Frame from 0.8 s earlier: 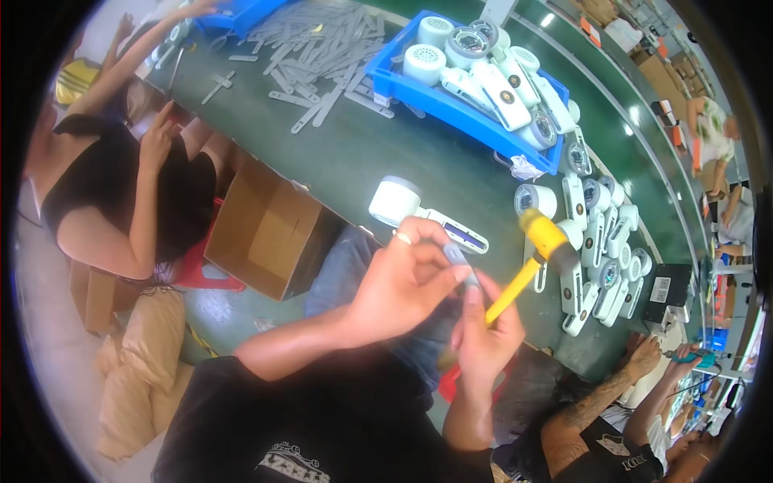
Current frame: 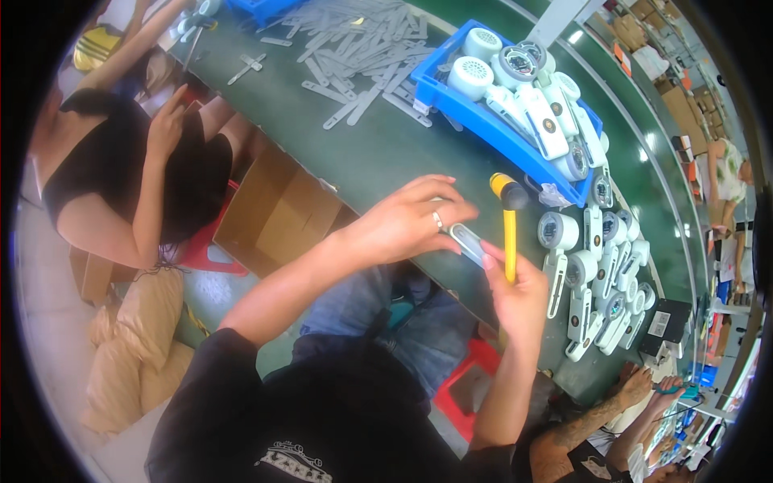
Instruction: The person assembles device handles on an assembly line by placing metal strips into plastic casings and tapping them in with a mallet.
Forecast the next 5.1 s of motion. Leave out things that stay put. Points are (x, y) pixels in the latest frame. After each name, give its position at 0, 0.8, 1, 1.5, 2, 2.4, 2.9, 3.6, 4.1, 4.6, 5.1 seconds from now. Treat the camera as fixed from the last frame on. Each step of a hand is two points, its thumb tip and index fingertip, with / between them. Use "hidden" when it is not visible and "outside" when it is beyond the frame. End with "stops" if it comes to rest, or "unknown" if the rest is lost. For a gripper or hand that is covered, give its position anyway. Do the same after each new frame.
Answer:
yellow-handled mallet: (510, 239) (516, 254) (518, 259) (520, 318) (506, 309) (503, 304) (499, 296) (540, 270) (529, 268) (533, 283) (535, 278)
grey metal strip: (470, 245) (473, 247) (484, 247) (488, 251) (489, 254) (488, 256) (478, 245) stops
pale handheld fan casing: (452, 232) (461, 238) (465, 238) (471, 242) (471, 243) (474, 246) (457, 231) stops
left hand: (455, 248)/(471, 208) (451, 250)/(460, 233) (455, 253)/(476, 247) (464, 251)/(477, 248) (465, 252)/(478, 249) (459, 253)/(484, 245) (452, 239)/(495, 169) (451, 190)/(450, 139) (439, 195)/(443, 147) (443, 237)/(457, 180) (284, 237)/(278, 227)
right hand: (484, 259)/(484, 245) (492, 258)/(479, 251) (494, 256)/(482, 248) (506, 338)/(520, 305) (501, 347)/(520, 314) (494, 329)/(508, 297) (475, 317)/(495, 281) (516, 277)/(531, 252) (513, 275)/(517, 255) (509, 287)/(513, 268) (511, 287)/(509, 293)

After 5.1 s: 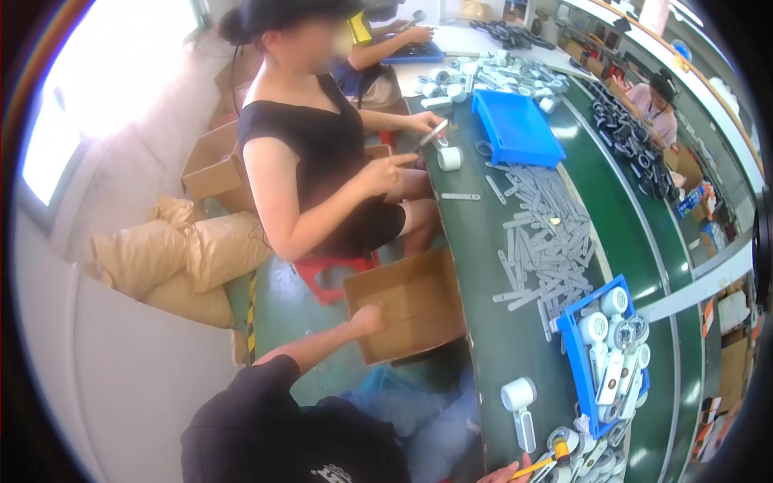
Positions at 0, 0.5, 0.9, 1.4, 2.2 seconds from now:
yellow-handled mallet: (534, 466) (561, 464) (530, 481) (531, 475) (533, 470)
left hand: (388, 320)/(387, 307) (377, 272)/(374, 265) (509, 380)/(529, 365) (459, 175)/(447, 157) (471, 214)/(446, 192)

